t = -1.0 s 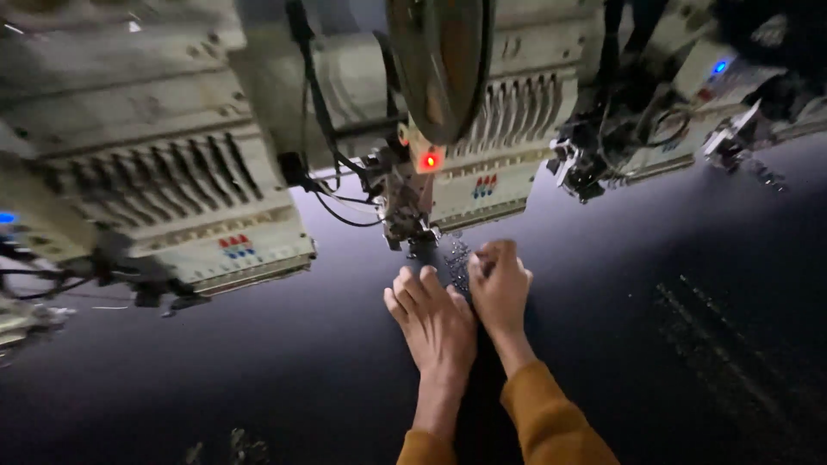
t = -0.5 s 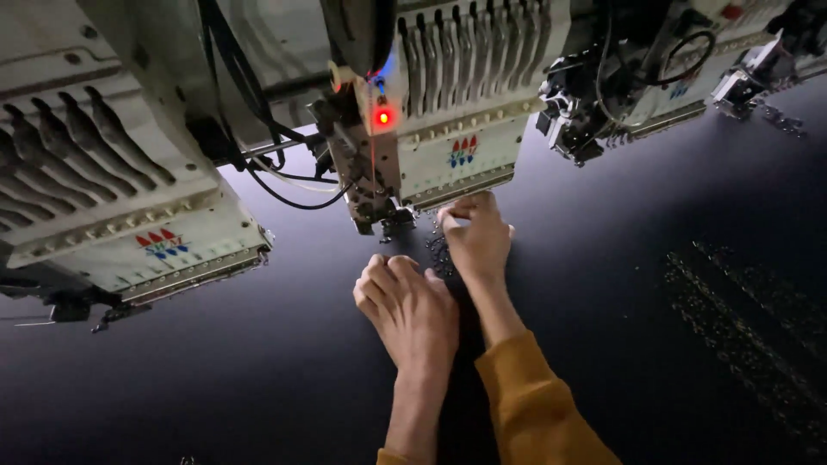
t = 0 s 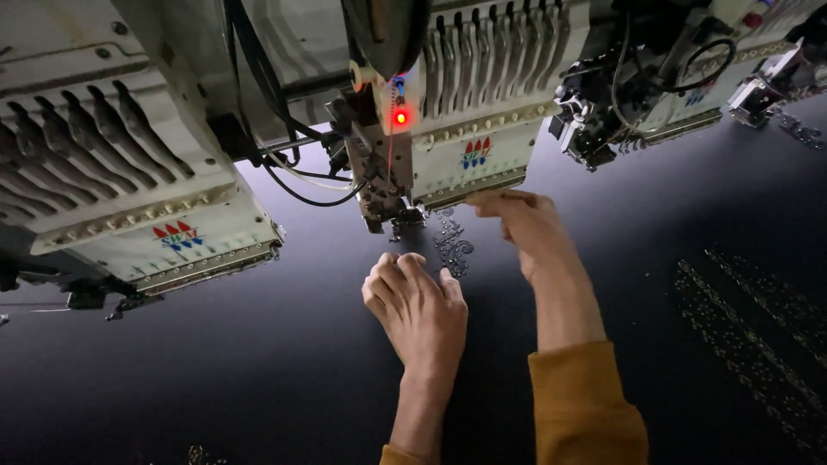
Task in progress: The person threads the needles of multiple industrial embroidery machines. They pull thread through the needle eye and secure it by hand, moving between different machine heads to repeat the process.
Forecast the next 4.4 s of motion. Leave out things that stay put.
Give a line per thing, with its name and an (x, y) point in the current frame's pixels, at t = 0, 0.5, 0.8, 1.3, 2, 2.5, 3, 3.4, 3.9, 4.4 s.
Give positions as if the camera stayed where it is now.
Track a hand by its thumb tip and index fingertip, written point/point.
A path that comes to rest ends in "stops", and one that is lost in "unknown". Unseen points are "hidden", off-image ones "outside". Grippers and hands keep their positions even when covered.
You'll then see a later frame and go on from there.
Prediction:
thin embroidery thread: (461, 201) (530, 181) (499, 202) (507, 200) (453, 97) (436, 114) (478, 141) (453, 194) (450, 167) (433, 145)
left hand: (446, 277)/(422, 270) (446, 278)/(422, 270) (444, 276)/(421, 266) (444, 275)/(422, 268) (437, 271)/(419, 262) (422, 253)/(414, 249) (470, 142)/(478, 135) (461, 200)/(460, 196) (442, 175)/(456, 180) (419, 154)/(434, 160)
right hand: (471, 209)/(472, 209) (555, 199)/(554, 189) (511, 191)/(532, 174) (522, 206)/(511, 200) (461, 112)/(460, 97) (440, 120)/(449, 120) (534, 241)/(528, 250) (467, 215)/(433, 188) (462, 156)/(454, 153) (449, 133)/(443, 130)

